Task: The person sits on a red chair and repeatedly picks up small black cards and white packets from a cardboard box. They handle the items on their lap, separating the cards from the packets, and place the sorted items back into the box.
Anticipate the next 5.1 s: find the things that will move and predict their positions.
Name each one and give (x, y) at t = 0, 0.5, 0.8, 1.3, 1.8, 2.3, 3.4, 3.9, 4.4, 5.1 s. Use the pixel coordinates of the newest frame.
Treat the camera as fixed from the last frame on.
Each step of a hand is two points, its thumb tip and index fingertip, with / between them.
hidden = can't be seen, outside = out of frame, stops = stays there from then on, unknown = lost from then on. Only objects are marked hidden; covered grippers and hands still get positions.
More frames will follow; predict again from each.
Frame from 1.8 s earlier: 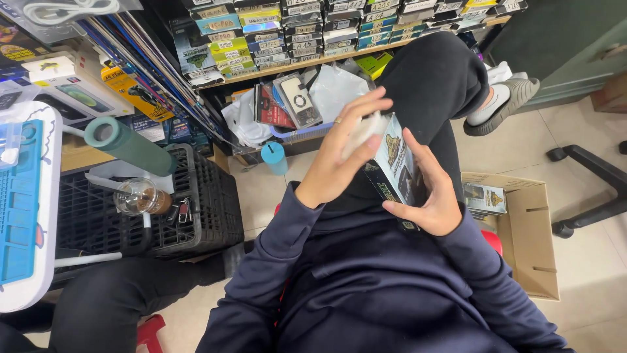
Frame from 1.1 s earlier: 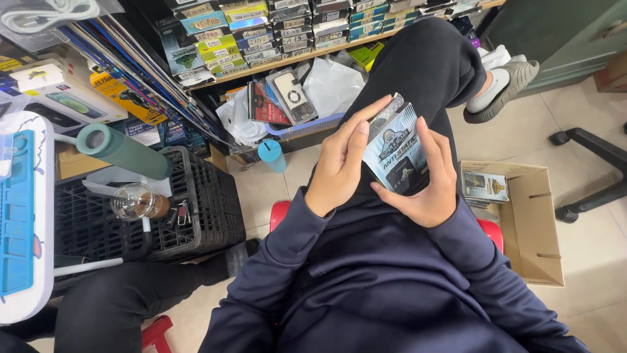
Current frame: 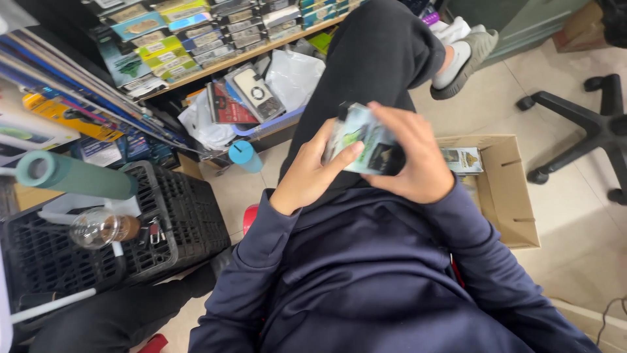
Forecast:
light blue anti-static screen protector box: (364, 142) (450, 99) (528, 95) (476, 172) (463, 171) (457, 170) (457, 157) stops
black and silver anti-static screen protector box: (120, 56) (120, 56) (120, 56) (120, 56) (120, 56) (120, 56) (120, 56) (130, 56) (138, 70) (149, 86)
left hand: (355, 149)/(354, 124) (360, 127)/(351, 107) (372, 143)/(375, 113) (368, 150)/(376, 120) (371, 152)/(382, 127) (377, 154)/(388, 130) (215, 92)/(224, 87) (157, 81)/(137, 62) (158, 102)/(148, 75) (156, 129)/(158, 113)
right hand: (361, 176)/(372, 109) (426, 124)/(421, 126) (539, 115)/(527, 113) (483, 180)/(480, 185) (467, 182)/(465, 192) (458, 170)/(457, 181) (432, 167)/(439, 167) (430, 163)/(436, 162) (437, 157)/(441, 156) (483, 107)/(483, 112)

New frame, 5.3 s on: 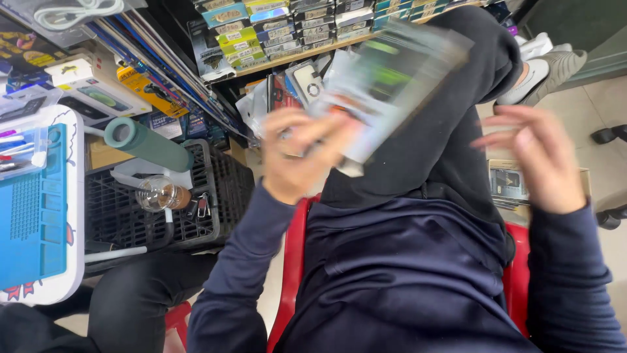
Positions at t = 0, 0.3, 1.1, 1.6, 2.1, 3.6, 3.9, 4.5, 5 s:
black and silver anti-static screen protector box: (392, 90) (538, 168) (558, 166) (579, 164) (565, 149) (571, 205) (520, 221) (515, 227) (535, 247)
stack of white packets: hidden hidden hidden (458, 173) (459, 177) (469, 190) (419, 185) (417, 189) (410, 189)
left hand: (345, 124)/(349, 128) (474, 171)/(499, 186) (461, 157)/(485, 173) (464, 169)/(480, 160) (461, 166)/(485, 172) (451, 176)/(440, 158) (425, 145)/(422, 154) (447, 197)/(430, 142) (411, 188)/(449, 136)
right hand: (518, 136)/(498, 112) (559, 206)/(484, 124) (493, 209)/(536, 125) (511, 219)/(548, 115) (506, 192)/(557, 107) (579, 205)/(575, 199) (530, 221)/(536, 229) (529, 223)/(528, 229) (560, 254)/(540, 259)

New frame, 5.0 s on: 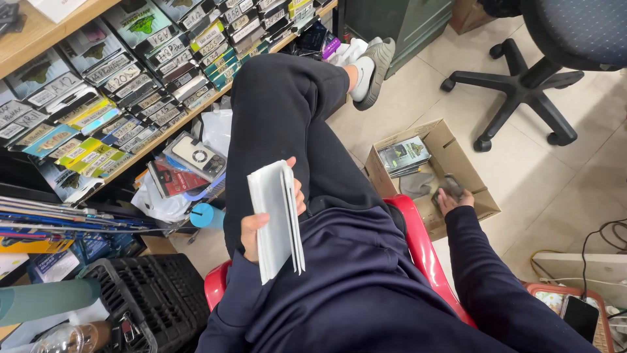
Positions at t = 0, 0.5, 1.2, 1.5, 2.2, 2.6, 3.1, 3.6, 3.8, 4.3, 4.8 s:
black and silver anti-static screen protector box: (449, 191) (451, 198) (456, 212) stops
stack of white packets: (276, 220) (261, 218) (280, 214) (285, 212) (288, 210) (285, 212) (287, 213) (288, 211) (290, 211) (293, 216) (296, 217)
single white paper sleeve: hidden hidden (312, 209) (307, 209) (328, 158) (316, 169) (302, 189) (305, 190) (303, 193) (291, 198) (295, 200)
black screen protector card with gold print: hidden hidden (288, 164) (284, 167) hidden hidden hidden (325, 136) (333, 129) (315, 162) (311, 161)
left hand: (270, 221)/(290, 158) (249, 216)/(279, 161) (277, 196)/(276, 175) (290, 202)/(293, 189) (272, 192)/(258, 166) (273, 195)/(242, 166) (290, 201)/(295, 197) (294, 201)/(294, 203) (294, 201)/(293, 206) (279, 196)/(298, 195) (287, 195)/(301, 191)
right hand: (464, 188)/(457, 199) (416, 122)/(412, 118) (299, 177)/(297, 147) (298, 180)/(302, 158) (348, 121)/(354, 105) (333, 132)/(333, 121) (327, 140)/(325, 153) (325, 135)/(321, 143) (341, 121)/(339, 136) (327, 137)/(330, 153) (324, 141)/(335, 107)

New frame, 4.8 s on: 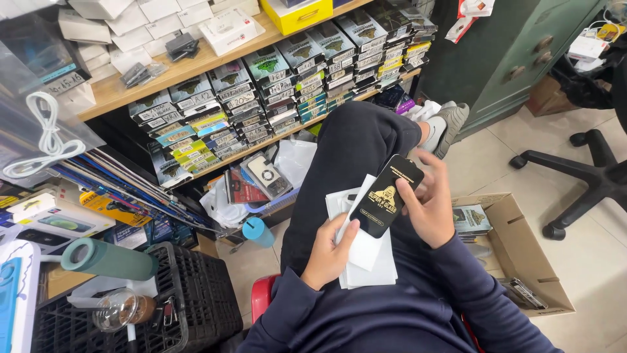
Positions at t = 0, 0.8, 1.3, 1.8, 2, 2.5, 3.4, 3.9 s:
single white paper sleeve: (364, 227) (361, 227) (357, 227) (355, 226) (354, 224) (352, 223) (355, 226) (356, 228)
black screen protector card with gold print: (386, 196) (378, 194) (374, 195) (372, 192) (373, 192) (368, 187) (371, 190) (375, 195)
left hand: (360, 221)/(371, 222) (350, 220)/(356, 230) (347, 219)/(356, 221) (346, 218)/(356, 219) (345, 219)/(355, 220) (341, 217)/(352, 215) (345, 219)/(356, 217) (347, 223)/(347, 238)
right hand: (401, 181)/(418, 154) (381, 210)/(364, 190) (402, 190)/(393, 162) (377, 220)/(357, 197) (384, 199)/(372, 172) (393, 195)/(383, 163) (399, 189)/(395, 158) (389, 192)/(391, 157)

